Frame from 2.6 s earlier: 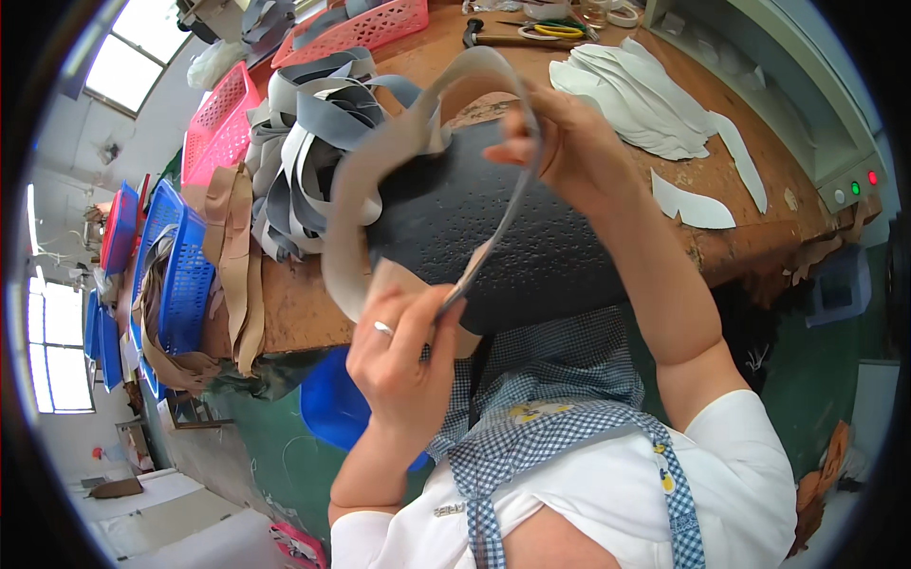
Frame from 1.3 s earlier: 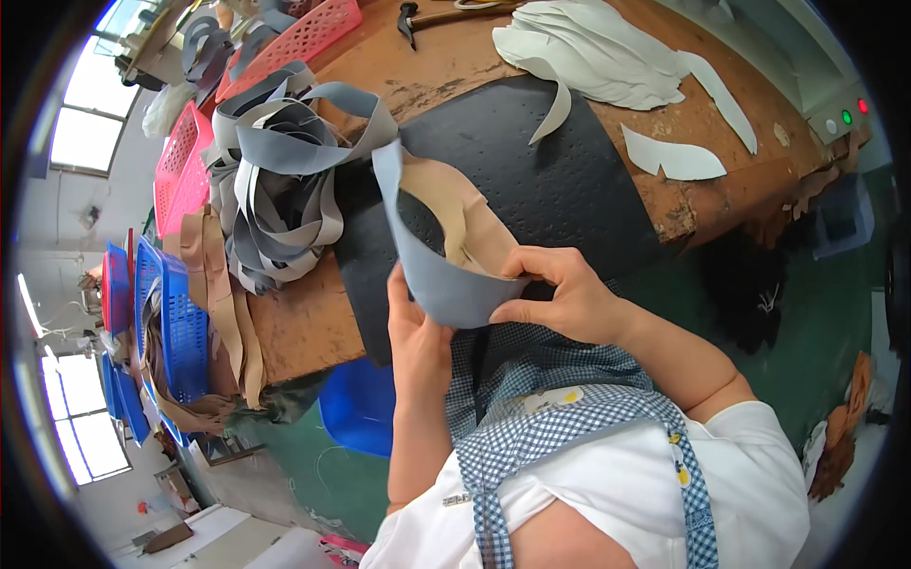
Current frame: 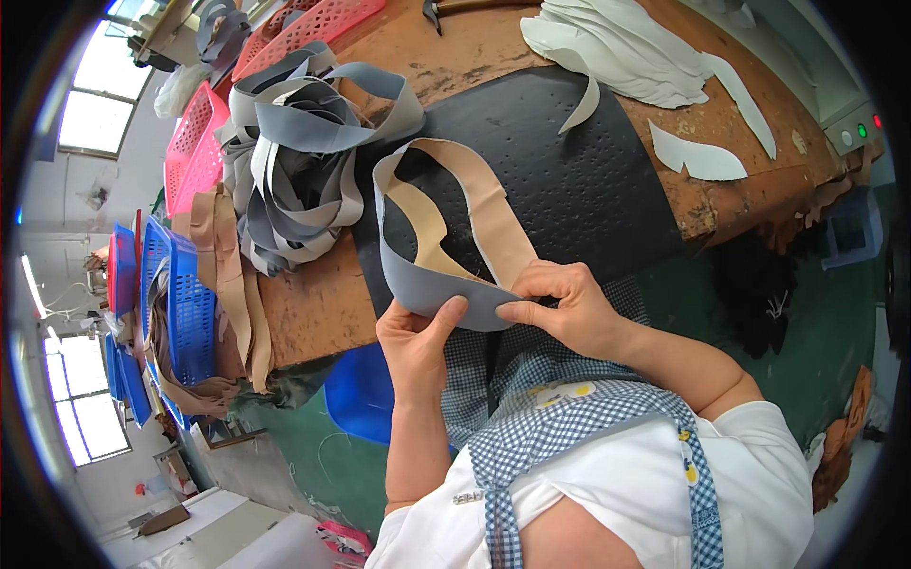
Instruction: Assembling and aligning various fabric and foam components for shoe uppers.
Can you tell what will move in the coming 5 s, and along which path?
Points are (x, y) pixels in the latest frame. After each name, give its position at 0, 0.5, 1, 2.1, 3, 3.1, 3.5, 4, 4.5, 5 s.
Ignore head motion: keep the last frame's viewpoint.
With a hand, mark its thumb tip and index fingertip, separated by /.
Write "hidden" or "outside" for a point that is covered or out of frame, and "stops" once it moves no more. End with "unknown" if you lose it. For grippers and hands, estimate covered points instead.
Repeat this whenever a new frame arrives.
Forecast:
grey fabric loop with tan lining: (448, 249) (458, 251) (458, 251) (458, 262) (454, 264) (451, 260) (401, 166) (457, 276) (458, 285) (471, 253)
left hand: (460, 302)/(444, 285) (466, 292)/(456, 271) (454, 287)/(448, 273) (443, 281)/(445, 281) (456, 283)/(449, 280) (455, 278)/(442, 266) (391, 170)/(376, 133) (519, 328)/(522, 296) (515, 300)/(504, 280) (429, 272)/(436, 266)
right hand: (503, 319)/(507, 311) (514, 311)/(505, 292) (514, 314)/(505, 295) (499, 301)/(479, 284) (488, 292)/(480, 281) (485, 289)/(479, 279) (524, 223)/(508, 208) (559, 277)/(551, 268) (547, 311)/(537, 293) (525, 281)/(521, 264)

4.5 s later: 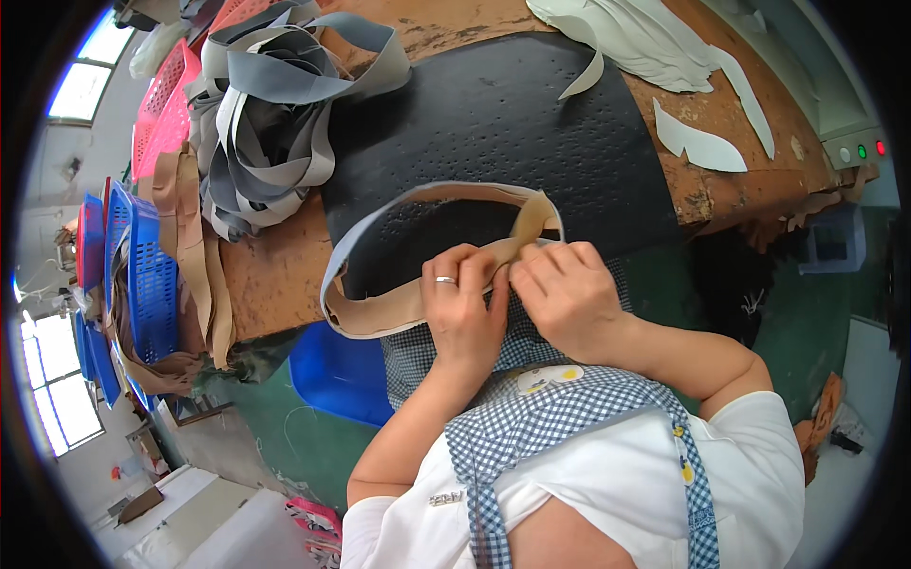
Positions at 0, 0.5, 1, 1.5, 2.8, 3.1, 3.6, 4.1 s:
grey fabric loop with tan lining: (434, 256) (450, 221) (437, 229) (443, 239) (418, 213) (444, 255) (451, 259) (442, 229)
left hand: (496, 275)/(486, 252) (403, 240)/(411, 234) (451, 294)/(453, 254) (457, 296)/(438, 264) (444, 277)/(456, 224) (438, 306)/(432, 268) (435, 312)/(432, 268) (445, 338)/(435, 250)
right hand: (531, 288)/(522, 268) (509, 255)/(506, 236) (483, 262)/(476, 221) (481, 245)/(489, 229) (450, 286)/(448, 261) (461, 288)/(448, 254) (481, 252)/(480, 230) (478, 238)/(495, 236)

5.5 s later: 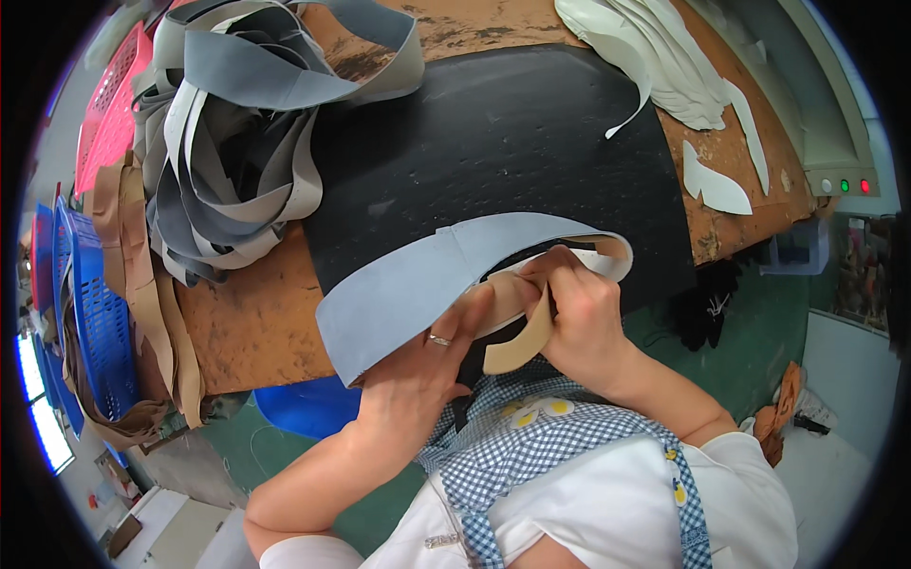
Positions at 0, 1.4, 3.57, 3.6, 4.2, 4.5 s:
grey fabric loop with tan lining: (455, 277) (469, 266) (491, 249) (490, 253) (501, 261) (497, 280)
left hand: (453, 394)/(482, 298) (515, 385)/(523, 270) (603, 314)/(607, 247) (604, 303)/(608, 247) (538, 235)/(533, 175) (416, 244)/(400, 230)
right hand: (524, 292)/(532, 276) (572, 258)/(581, 254) (621, 223)/(622, 199) (617, 230)/(617, 203) (534, 199)/(539, 166) (550, 244)/(551, 226)

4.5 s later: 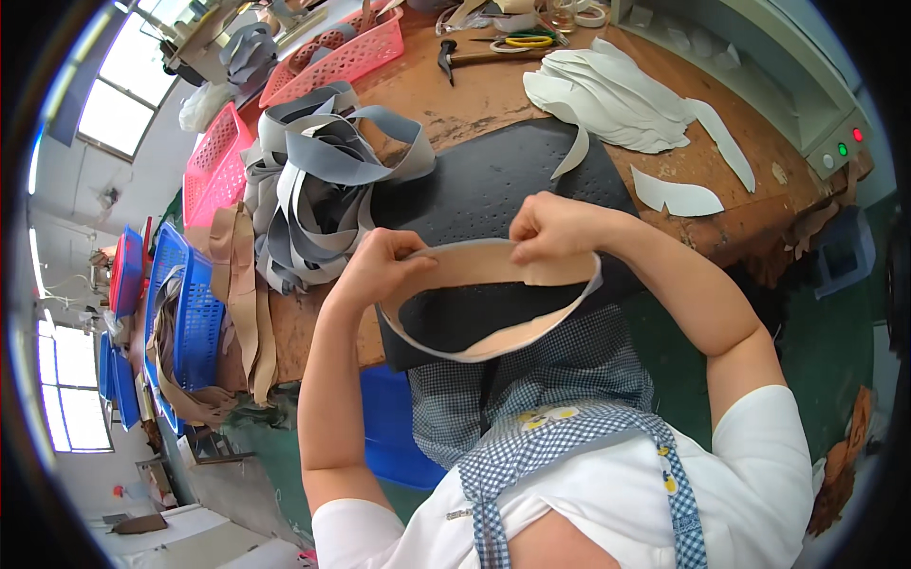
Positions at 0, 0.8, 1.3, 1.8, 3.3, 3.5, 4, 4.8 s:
grey fabric loop with tan lining: (488, 292) (506, 319) (499, 322) (478, 335) (494, 338) (492, 340) (490, 343) (473, 344)
left hand: (431, 267)/(423, 260) (456, 262)/(432, 248) (425, 262)/(420, 254) (431, 294)/(433, 287) (445, 269)/(446, 256) (449, 273)/(452, 265) (450, 270)/(445, 265) (434, 275)/(433, 266)
right hand: (519, 260)/(526, 251) (462, 249)/(458, 250) (454, 246)/(451, 247) (451, 243)/(453, 241) (482, 258)/(480, 261) (481, 264)/(476, 266) (470, 270)/(472, 269) (460, 268)/(461, 263)

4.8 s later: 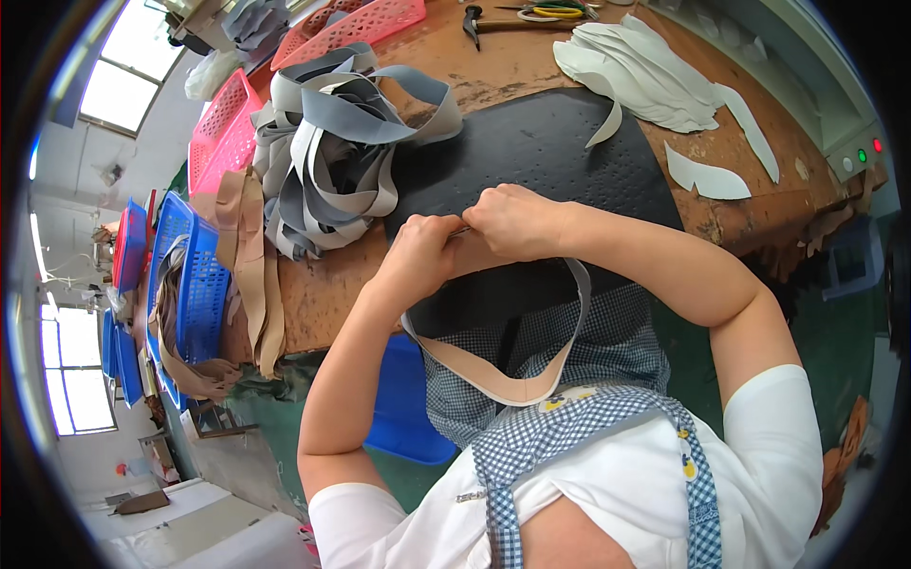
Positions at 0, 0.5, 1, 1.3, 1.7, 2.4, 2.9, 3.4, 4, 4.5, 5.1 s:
grey fabric loop with tan lining: (498, 316) (503, 291) (476, 231) (524, 239) (534, 248) (484, 192) (477, 258) (269, 282) (190, 102) (205, 107) (227, 115)
grey fabric loop with white inside: (380, 108) (380, 108) (380, 108) (380, 108) (380, 108) (380, 108) (380, 108) (380, 108) (380, 108) (380, 108) (409, 58)
left hand: (461, 241)/(459, 232) (448, 237)/(455, 237) (428, 237)/(430, 241) (438, 225)/(424, 236) (493, 205)/(474, 188) (494, 291)/(490, 277) (465, 334)/(460, 317) (226, 339)/(218, 322) (180, 116)/(175, 115) (262, 101)/(258, 84) (329, 173)/(307, 143)
right hand: (488, 235)/(488, 231) (484, 217)/(485, 212) (515, 223)/(505, 195) (489, 338)/(496, 313) (542, 180)/(545, 177) (525, 272)/(533, 262) (579, 266)/(582, 260) (555, 202)/(545, 179) (542, 278)/(532, 274) (537, 279)/(526, 269) (444, 22)/(442, 32)

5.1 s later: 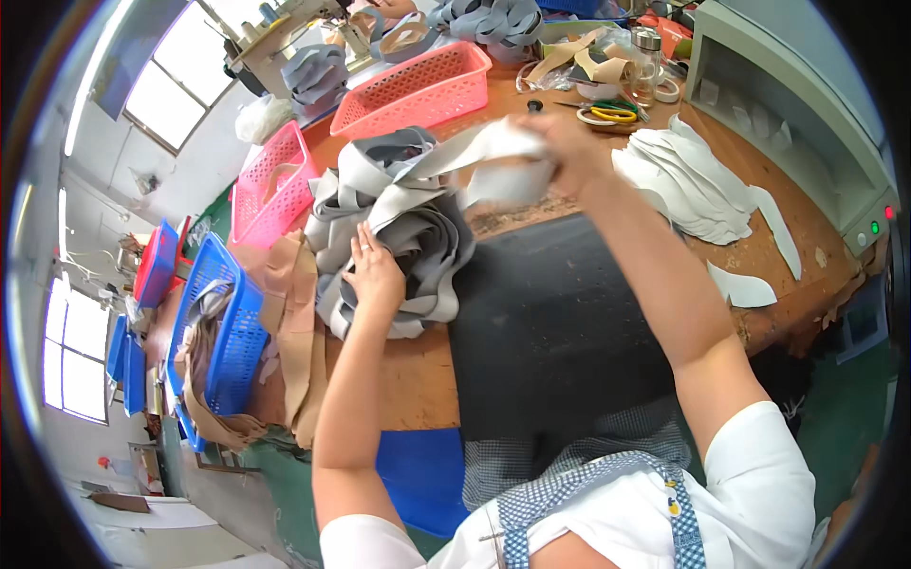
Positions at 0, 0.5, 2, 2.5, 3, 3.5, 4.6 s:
grey fabric loop with white inside: (491, 159) (654, 262) (616, 293) (477, 260) (501, 258) stops
white notched foam piece: (743, 289) (743, 289) (743, 289) (743, 289) (725, 278) (820, 182) (825, 198)
left hand: (389, 256)/(368, 220) (516, 259)/(508, 239) (523, 259)/(523, 230) (478, 190)/(457, 170) (665, 271)/(658, 250) (660, 289)/(656, 278) (647, 264)/(647, 278)
right hand: (527, 125)/(525, 137) (669, 210)/(646, 198) (701, 264)/(658, 241) (630, 328)/(628, 296) (768, 279)/(765, 278) (832, 201)/(832, 204) (835, 197)/(835, 200)

